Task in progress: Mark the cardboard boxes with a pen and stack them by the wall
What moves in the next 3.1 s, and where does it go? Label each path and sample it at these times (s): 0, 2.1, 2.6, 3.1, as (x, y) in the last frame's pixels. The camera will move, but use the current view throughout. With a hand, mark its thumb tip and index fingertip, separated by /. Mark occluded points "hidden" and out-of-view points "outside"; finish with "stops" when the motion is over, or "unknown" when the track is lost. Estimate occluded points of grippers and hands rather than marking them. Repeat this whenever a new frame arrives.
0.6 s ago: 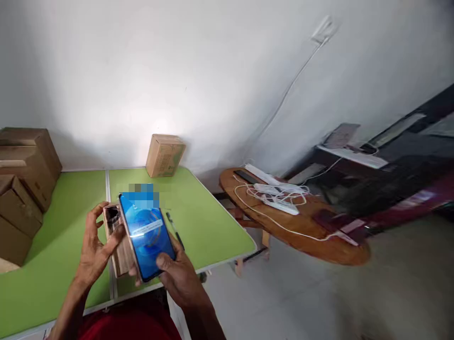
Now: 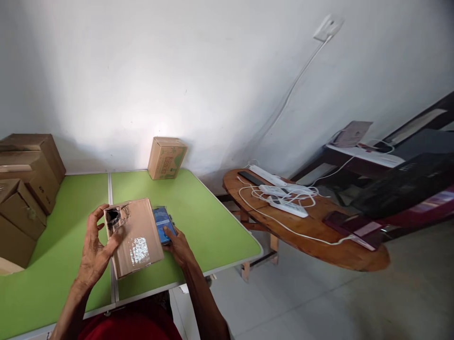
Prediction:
cardboard box with green print: (167, 159) (167, 159) (167, 159) (171, 150)

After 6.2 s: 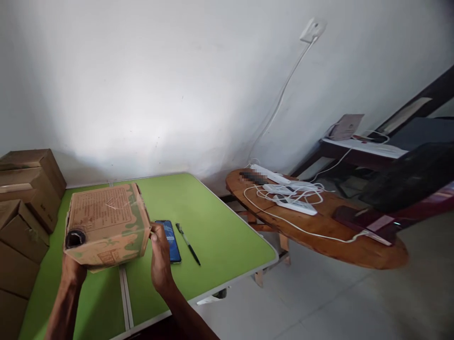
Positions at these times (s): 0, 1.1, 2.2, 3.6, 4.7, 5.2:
black and clear pen: (189, 245) (189, 245) (189, 245) (210, 217) (162, 214) (215, 203)
cardboard box with green print: (106, 225) (133, 225) (132, 246) (140, 237) (142, 244) (142, 244)
left hand: (92, 231)/(86, 224) (115, 215)/(107, 194) (110, 213)/(117, 203) (115, 212)/(111, 201) (129, 231)/(113, 202) (127, 233)/(112, 204)
right hand: (155, 232)/(141, 227) (167, 232)/(149, 220) (111, 213)/(138, 194) (200, 214)/(201, 224) (149, 210)/(149, 217) (200, 191)/(191, 194)

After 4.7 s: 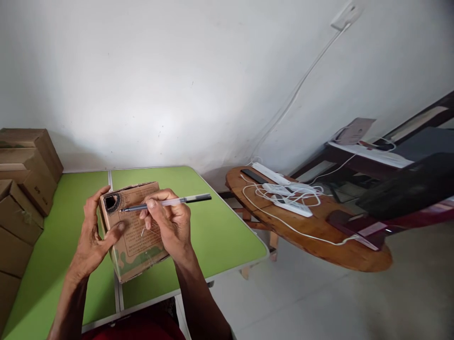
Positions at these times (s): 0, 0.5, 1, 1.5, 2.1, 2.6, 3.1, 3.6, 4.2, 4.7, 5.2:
smartphone: (169, 230) (169, 230) (169, 230) (166, 225) (185, 237) (167, 250) (139, 257) (211, 226) (168, 242) (167, 241) (174, 235)
black and clear pen: hidden (225, 195) (190, 220) (195, 232) stops
cardboard box with green print: (136, 233) (137, 234) (130, 228) (129, 230) (132, 232) (111, 239) (154, 228) (132, 233) (132, 234) (130, 236) (123, 192)
left hand: (123, 220)/(109, 190) (122, 222)/(107, 191) (117, 216)/(106, 187) (117, 216)/(106, 187) (117, 220)/(106, 189) (116, 221)/(106, 189) (112, 230)/(110, 199) (118, 219)/(106, 189) (116, 219)/(105, 189) (113, 221)/(103, 192) unknown
right hand: (147, 200)/(146, 207) (203, 182)/(192, 185) (183, 228)/(183, 230) (154, 240)/(164, 231) (182, 241)/(175, 237) (158, 267)/(132, 235) (131, 287)/(108, 247) (210, 230)/(194, 228) (162, 241)/(164, 248) (161, 232)/(154, 247) (153, 199)/(131, 200)

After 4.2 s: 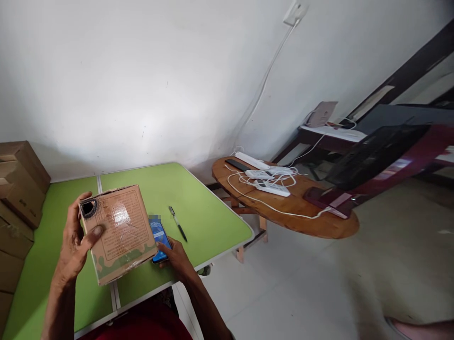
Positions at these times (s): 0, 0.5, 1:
cardboard box with green print: (119, 234) (118, 236) (110, 196)
right hand: (153, 238)/(157, 245) (150, 229)/(146, 245) (139, 198)/(120, 203)

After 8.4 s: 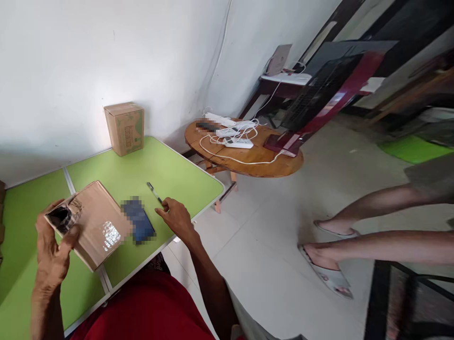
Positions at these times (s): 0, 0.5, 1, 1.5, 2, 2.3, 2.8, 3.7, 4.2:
black and clear pen: (157, 196) (157, 193) (141, 197) (109, 219) (102, 218) (108, 224) (116, 205) (107, 198) (112, 213)
plain cardboard box with torn corner: (91, 225) (91, 224) (96, 228) (96, 235) (97, 237) (97, 238) (99, 235) (66, 249) (65, 250)
left hand: (76, 223)/(67, 205) (75, 223)/(64, 207) (78, 227)/(66, 208) (79, 233)/(69, 210) (84, 232)/(71, 212) (84, 232)/(70, 212) (81, 234)/(70, 211) (36, 244)/(36, 224) (34, 247)/(36, 224)
right hand: (159, 210)/(161, 210) (158, 201)/(157, 201) (137, 206)/(136, 208) (111, 210)/(107, 223) (76, 226)/(81, 221) (78, 234)/(84, 232) (85, 209)/(94, 212) (91, 193)/(82, 189) (108, 212)/(102, 213)

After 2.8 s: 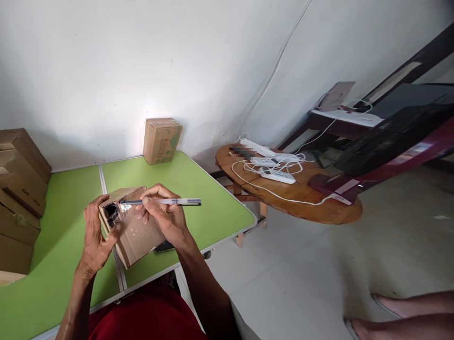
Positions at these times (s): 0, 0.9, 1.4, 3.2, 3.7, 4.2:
smartphone: (164, 246) (164, 246) (164, 246) (97, 251) (168, 224) (157, 234)
black and clear pen: (161, 202) (141, 195) (134, 211) hidden (134, 213) (134, 213)
plain cardboard box with torn corner: (132, 227) (102, 231) (102, 231) hidden (109, 238) (107, 237)
left hand: (118, 221)/(111, 199) (83, 219)/(83, 202) (82, 221)/(82, 203) unknown
right hand: (139, 199)/(140, 204) (131, 187)/(121, 182) (132, 209)/(126, 209) (107, 255)/(94, 230) (174, 222)/(162, 218) (158, 230)/(160, 235)

